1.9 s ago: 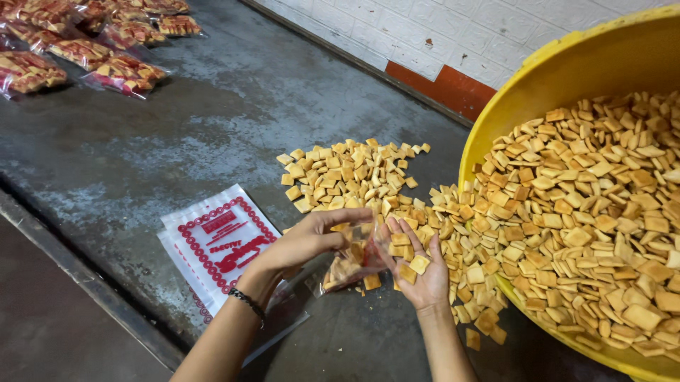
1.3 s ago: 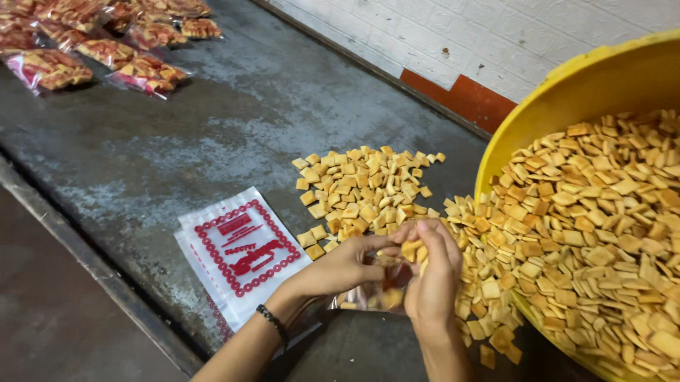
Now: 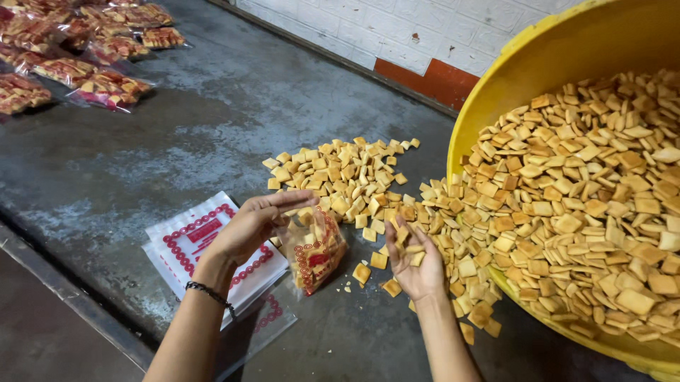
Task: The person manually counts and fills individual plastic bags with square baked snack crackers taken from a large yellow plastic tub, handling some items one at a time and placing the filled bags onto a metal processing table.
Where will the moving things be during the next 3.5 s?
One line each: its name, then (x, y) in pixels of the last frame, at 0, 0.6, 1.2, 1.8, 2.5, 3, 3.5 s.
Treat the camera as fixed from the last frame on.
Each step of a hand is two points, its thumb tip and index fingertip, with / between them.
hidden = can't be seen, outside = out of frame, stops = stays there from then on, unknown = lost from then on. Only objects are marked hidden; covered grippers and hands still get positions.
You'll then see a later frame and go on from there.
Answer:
clear plastic bag with red print: (316, 250) (317, 250) (346, 269) (376, 297) (387, 251) (368, 265) (361, 243)
handful of square crackers: (407, 243) (384, 257) (375, 225) hidden hidden hidden hidden
left hand: (284, 228)/(313, 196) (286, 232)/(317, 198) (339, 254)/(363, 220) (363, 244)/(403, 205) (381, 291)/(378, 270) (357, 256)/(353, 246) (339, 224)/(329, 232)
right hand: (417, 234)/(399, 222) (379, 259)/(373, 255) (348, 248)/(344, 229) (370, 283)/(378, 273) (445, 216)/(408, 215) (390, 228)/(377, 222) (397, 232)/(390, 234)

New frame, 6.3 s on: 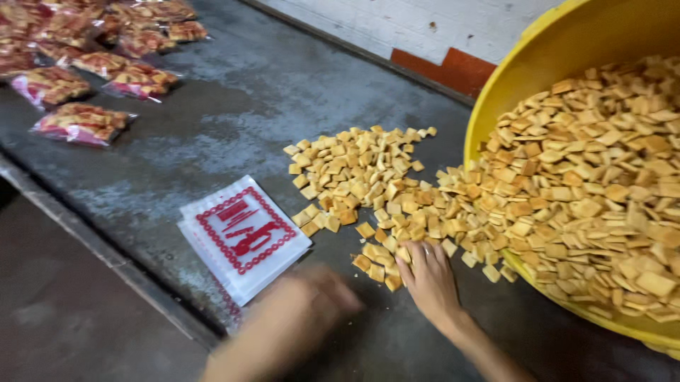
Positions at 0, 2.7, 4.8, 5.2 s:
clear plastic bag with red print: (244, 233) (244, 233) (225, 231) (226, 231)
left hand: (346, 308)/(353, 313) (241, 264)/(236, 259) (226, 261)/(197, 275) (228, 259)/(228, 249)
right hand: (399, 265)/(404, 253) outside outside (368, 317)/(414, 260)

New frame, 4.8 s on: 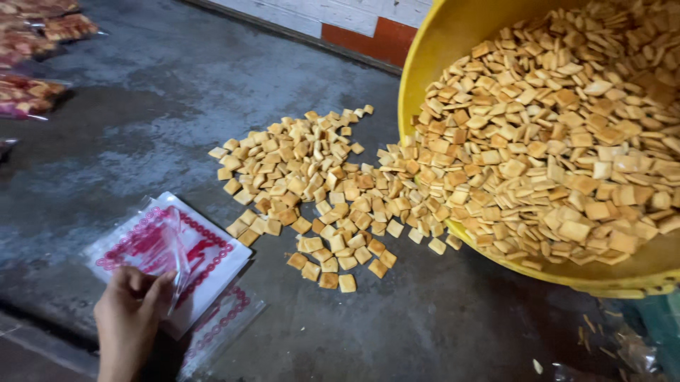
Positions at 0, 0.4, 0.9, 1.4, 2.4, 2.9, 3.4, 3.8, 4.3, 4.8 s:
handful of square crackers: hidden hidden (352, 239) (381, 228) (390, 226) (392, 238) (391, 247) (404, 247) (388, 247) (384, 243)
left hand: (171, 282)/(138, 304) (172, 280)/(170, 268) (178, 281)/(181, 272) (178, 282)/(180, 272) (162, 290)/(179, 277) (157, 294)/(163, 279) (166, 299)/(171, 282) (189, 298)/(184, 274) (174, 295)/(178, 270) (168, 292)/(179, 278)
right hand: (651, 369)/(626, 347) (332, 306)/(370, 240) (347, 239)/(353, 233) (391, 222)/(379, 221) (407, 214)/(392, 198) (398, 224)/(392, 217) (420, 216)/(400, 213) (417, 220)/(413, 233) (400, 224)/(390, 235) (408, 214)/(390, 218)

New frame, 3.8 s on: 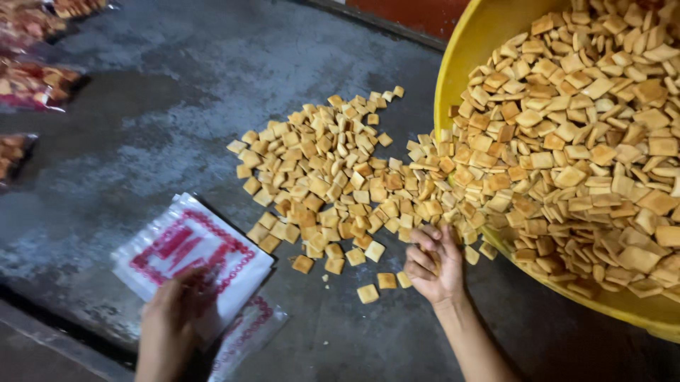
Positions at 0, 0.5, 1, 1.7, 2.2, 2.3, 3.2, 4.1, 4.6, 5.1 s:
clear plastic bag with red print: (189, 255) (183, 252) (186, 256) (187, 255) (189, 247) (196, 224) (268, 225) (250, 220) stops
handful of square crackers: (430, 260) (414, 262) (408, 255) (414, 268) (396, 257) (379, 237) (269, 231) hidden hidden hidden
left hand: (209, 302)/(203, 277) (194, 299)/(198, 274) (188, 297)/(199, 282) (194, 293)/(201, 277) (193, 251)/(199, 239) (205, 222)/(222, 208) (261, 241)/(273, 202) (231, 232)/(238, 196) (226, 234)/(237, 196) (224, 234)/(237, 195)
right hand: (447, 231)/(441, 245) (428, 238)/(416, 249) (437, 225)/(416, 228) (402, 279)/(404, 280) (382, 246)/(367, 240) (373, 215)/(356, 219) (284, 194)/(277, 211) (392, 182)/(375, 181) (386, 189)/(360, 181) (394, 190)/(377, 179)

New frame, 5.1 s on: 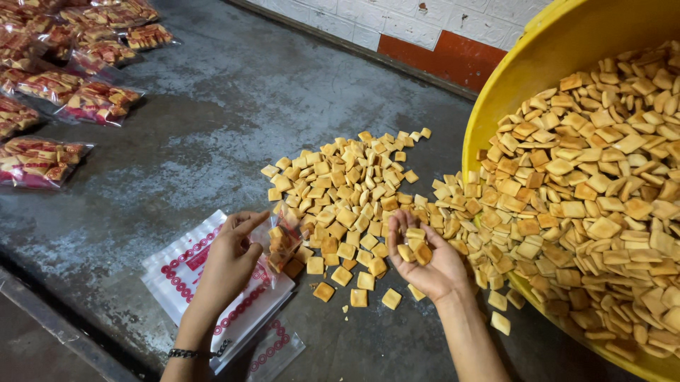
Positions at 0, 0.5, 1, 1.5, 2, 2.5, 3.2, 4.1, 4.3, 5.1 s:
clear plastic bag with red print: (279, 242) (279, 242) (278, 243) (298, 250) (328, 275) (308, 263) (303, 266) (305, 265) (306, 265) (323, 282)
handful of square crackers: (414, 246) (414, 244) (415, 247) (399, 251) (333, 258) hidden hidden hidden hidden hidden
handful of square crackers: hidden hidden hidden hidden hidden (370, 256) (391, 254) (393, 256) (393, 255) hidden
left hand: (254, 256)/(270, 220) (254, 259)/(270, 221) (253, 260)/(269, 223) (284, 263)/(296, 229) (328, 271)/(335, 240) (281, 263)/(297, 228) (281, 269)/(291, 232) (280, 268)/(291, 233) (284, 272)/(300, 230) (303, 279)/(322, 243)
right hand: (424, 229)/(407, 216) (425, 232)/(406, 213) (420, 246)/(401, 210) (409, 240)/(380, 216) (355, 226)/(329, 243) (361, 269)/(367, 257) (405, 252)/(381, 228) (408, 266)/(385, 227) (409, 255)/(383, 225) (391, 290)/(413, 246)

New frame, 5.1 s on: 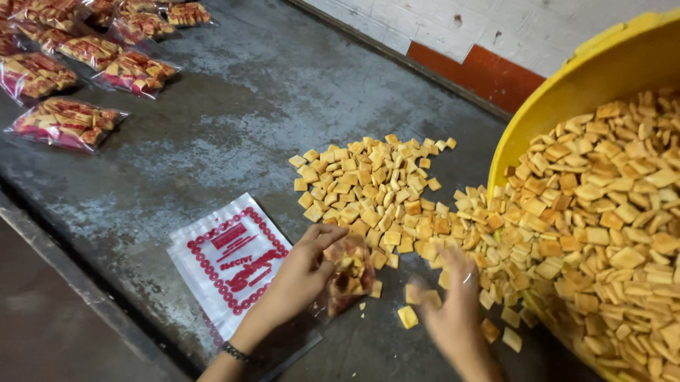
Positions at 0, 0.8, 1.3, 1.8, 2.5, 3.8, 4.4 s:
clear plastic bag with red print: (346, 274) (353, 272) (355, 270) (355, 271) (354, 272) (351, 276) (352, 295)
handful of square crackers: hidden (449, 249) (442, 251) (428, 259) (433, 264) (437, 270) (385, 264)
left hand: (327, 269)/(349, 236) (339, 264)/(359, 240) (328, 269)/(358, 239) (331, 269)/(359, 239) (331, 270)/(357, 240) (328, 276)/(356, 243) (348, 287)/(370, 248)
right hand: (413, 290)/(439, 251) (482, 234)/(456, 224) (465, 236)/(446, 225) (448, 250)/(422, 242) (449, 246)/(425, 228) (443, 268)/(418, 230) (404, 235)/(398, 248)

